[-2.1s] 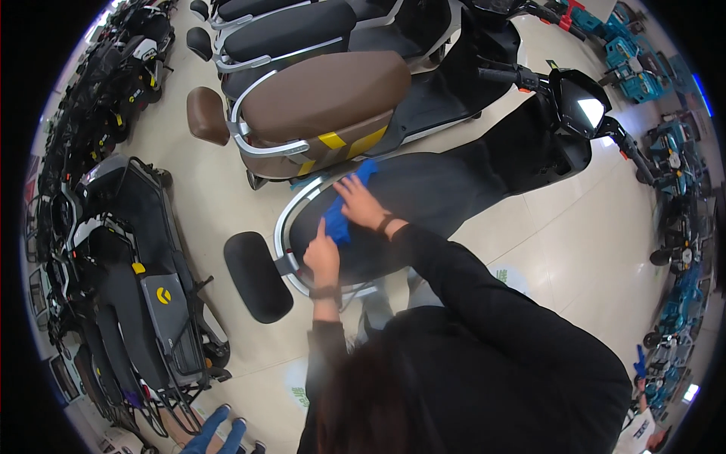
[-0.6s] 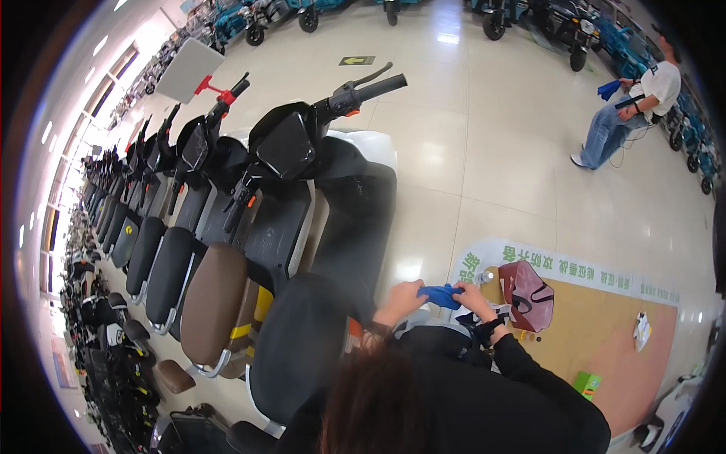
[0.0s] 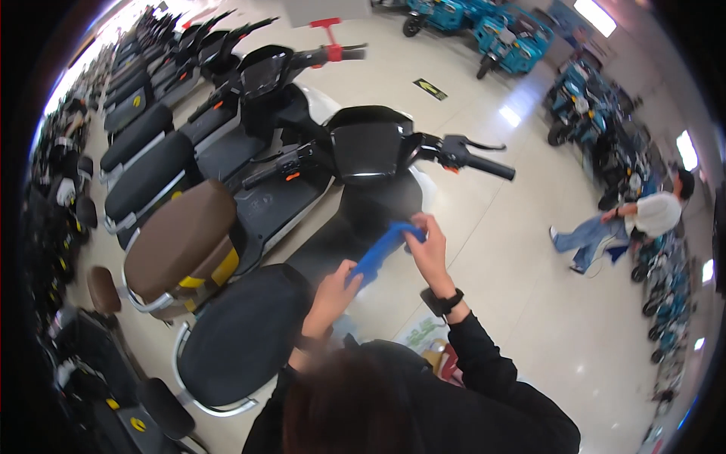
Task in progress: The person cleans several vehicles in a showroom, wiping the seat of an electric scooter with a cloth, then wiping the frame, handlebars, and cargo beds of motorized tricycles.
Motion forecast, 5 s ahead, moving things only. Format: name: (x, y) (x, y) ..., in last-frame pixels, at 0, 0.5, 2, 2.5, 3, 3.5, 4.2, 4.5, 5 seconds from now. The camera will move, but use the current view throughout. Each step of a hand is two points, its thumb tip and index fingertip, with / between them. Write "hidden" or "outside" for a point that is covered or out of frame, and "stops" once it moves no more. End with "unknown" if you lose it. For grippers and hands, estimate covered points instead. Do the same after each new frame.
blue cleaning cloth: (381, 251) (353, 169) (357, 160) (417, 273) (489, 300) (519, 299) (575, 223) (586, 211) (591, 177)
left hand: (360, 275)/(355, 269) (366, 230)/(361, 228) (363, 238)/(356, 241) (392, 274)/(384, 276) (503, 284)/(502, 283) (537, 276)/(532, 272) (574, 202)/(571, 203) (592, 197)/(587, 200) (585, 176)/(579, 173)
right hand: (406, 232)/(412, 222) (359, 164)/(350, 146) (357, 165)/(354, 141) (432, 266)/(430, 244) (481, 313)/(487, 301) (508, 319)/(511, 313) (576, 241)/(577, 243) (588, 228)/(589, 228) (598, 178)/(598, 177)

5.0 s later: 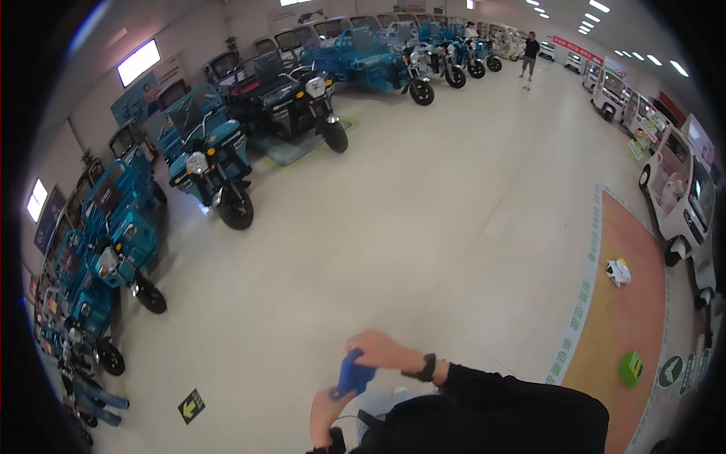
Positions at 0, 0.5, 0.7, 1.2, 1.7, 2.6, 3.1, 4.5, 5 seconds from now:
blue cleaning cloth: (354, 375) (304, 272) (323, 207) (346, 149) (329, 122) (361, 86) (356, 77) (316, 58) (318, 66)
left hand: (354, 392)/(341, 391) (285, 269)/(285, 264) (311, 204)/(317, 200) (344, 142)/(342, 142) (323, 124)/(322, 127) (351, 85)/(350, 85) (347, 79)/(346, 82) (310, 59)/(308, 61) (310, 64)/(312, 69)
right hand: (358, 360)/(354, 353) (318, 263)/(315, 261) (329, 205)/(328, 205) (349, 141)/(350, 143) (338, 116)/(340, 118) (375, 86)/(374, 85) (366, 73)/(364, 74) (320, 58)/(317, 55) (311, 66)/(314, 67)

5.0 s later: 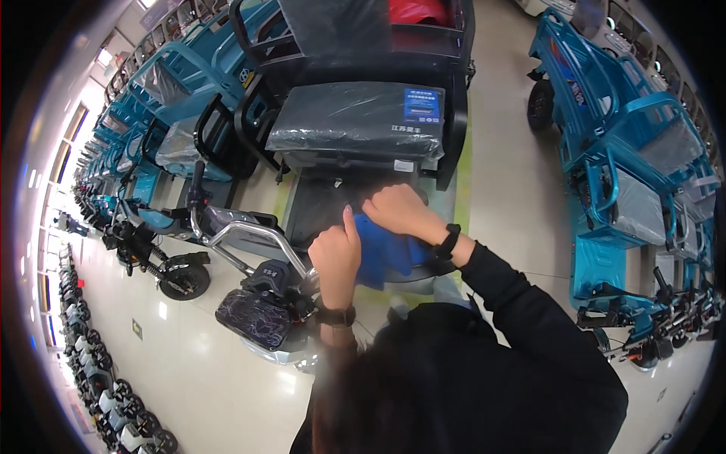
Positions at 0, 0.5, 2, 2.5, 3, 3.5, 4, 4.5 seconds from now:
blue cleaning cloth: (383, 249) (366, 233) (362, 243) (374, 234) (382, 212) (381, 237) (386, 218) (386, 209)
left hand: (346, 215)/(340, 242) (351, 242)/(336, 242) (330, 230)/(329, 244) (366, 218)/(344, 217) (377, 231)/(368, 223) (367, 205)/(357, 220) (369, 220)/(360, 220) (371, 222)/(363, 220)
right hand: (366, 208)/(382, 214) (376, 226)/(381, 219) (372, 212)/(377, 210) (378, 202)/(383, 203) (393, 201)/(394, 202) (381, 199)/(390, 204) (389, 195)/(388, 197) (402, 194)/(398, 193)

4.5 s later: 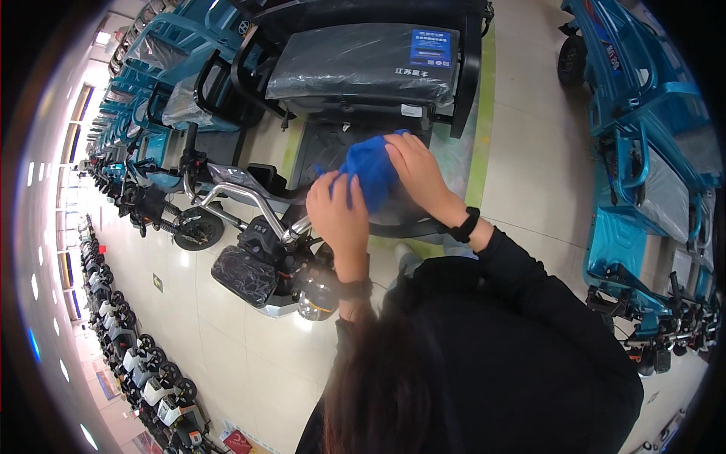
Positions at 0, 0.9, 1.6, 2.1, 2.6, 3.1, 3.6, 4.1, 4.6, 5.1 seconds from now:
blue cleaning cloth: (368, 168) (365, 171) (368, 168) (414, 220) (409, 206) (371, 220) (383, 219) (401, 217) (392, 225) (385, 227)
left hand: (349, 183)/(342, 181) (351, 183)/(343, 180) (352, 177)/(348, 180) (395, 247)/(389, 242) (385, 234)/(377, 231) (334, 223)/(332, 223) (365, 187)/(361, 180) (390, 188)/(386, 198) (417, 192)/(412, 202) (415, 203)/(413, 197)
right hand: (386, 152)/(384, 150) (387, 145)/(387, 146) (384, 142)/(384, 146) (434, 196)/(430, 190) (428, 185)/(429, 165) (393, 208)/(389, 195) (364, 196)/(362, 186) (404, 213)/(411, 202) (416, 214)/(420, 203) (419, 215)/(419, 202)

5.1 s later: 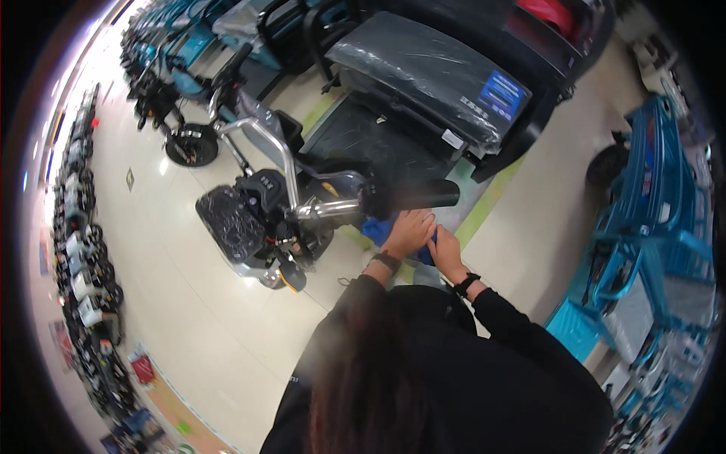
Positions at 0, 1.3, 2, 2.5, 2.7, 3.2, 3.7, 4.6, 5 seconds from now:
blue cleaning cloth: (391, 234) (360, 177) (368, 200) (406, 226) (406, 230) (365, 194) (356, 188) (394, 230) (430, 244)
left hand: (430, 227)/(431, 220) (356, 189)/(349, 185) (378, 219)/(363, 210) (436, 252)/(419, 248) (432, 251)/(417, 249) (388, 202)/(370, 200) (379, 202)/(359, 191) (415, 243)/(410, 246) (443, 268)/(437, 260)
right hand: (427, 238)/(432, 227) (361, 177)/(361, 158) (369, 201)/(368, 168) (427, 242)/(413, 221) (428, 241)/(419, 222) (378, 195)/(374, 178) (369, 197)/(362, 175) (421, 237)/(416, 219) (452, 258)/(446, 243)

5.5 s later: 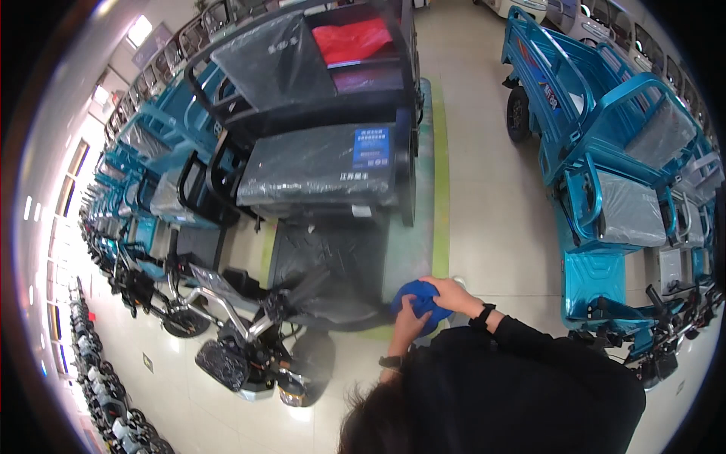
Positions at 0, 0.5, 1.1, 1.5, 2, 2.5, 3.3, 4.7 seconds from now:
blue cleaning cloth: (421, 303) (451, 246) (413, 169) (424, 150) (420, 128) (441, 101) (395, 31) outside
left hand: (432, 311)/(415, 297) (441, 260)/(439, 246) (384, 162)/(378, 159) (399, 144)/(389, 144) (399, 120)/(392, 118) (423, 107)/(415, 106) (405, 39)/(391, 42) (402, 2)/(401, 5)
right hand: (437, 295)/(422, 279) (465, 252)/(450, 243) (442, 161)/(435, 158) (435, 135)/(431, 132) (437, 112)/(431, 110) (459, 88)/(455, 88) (402, 30)/(394, 24) outside/(402, 0)

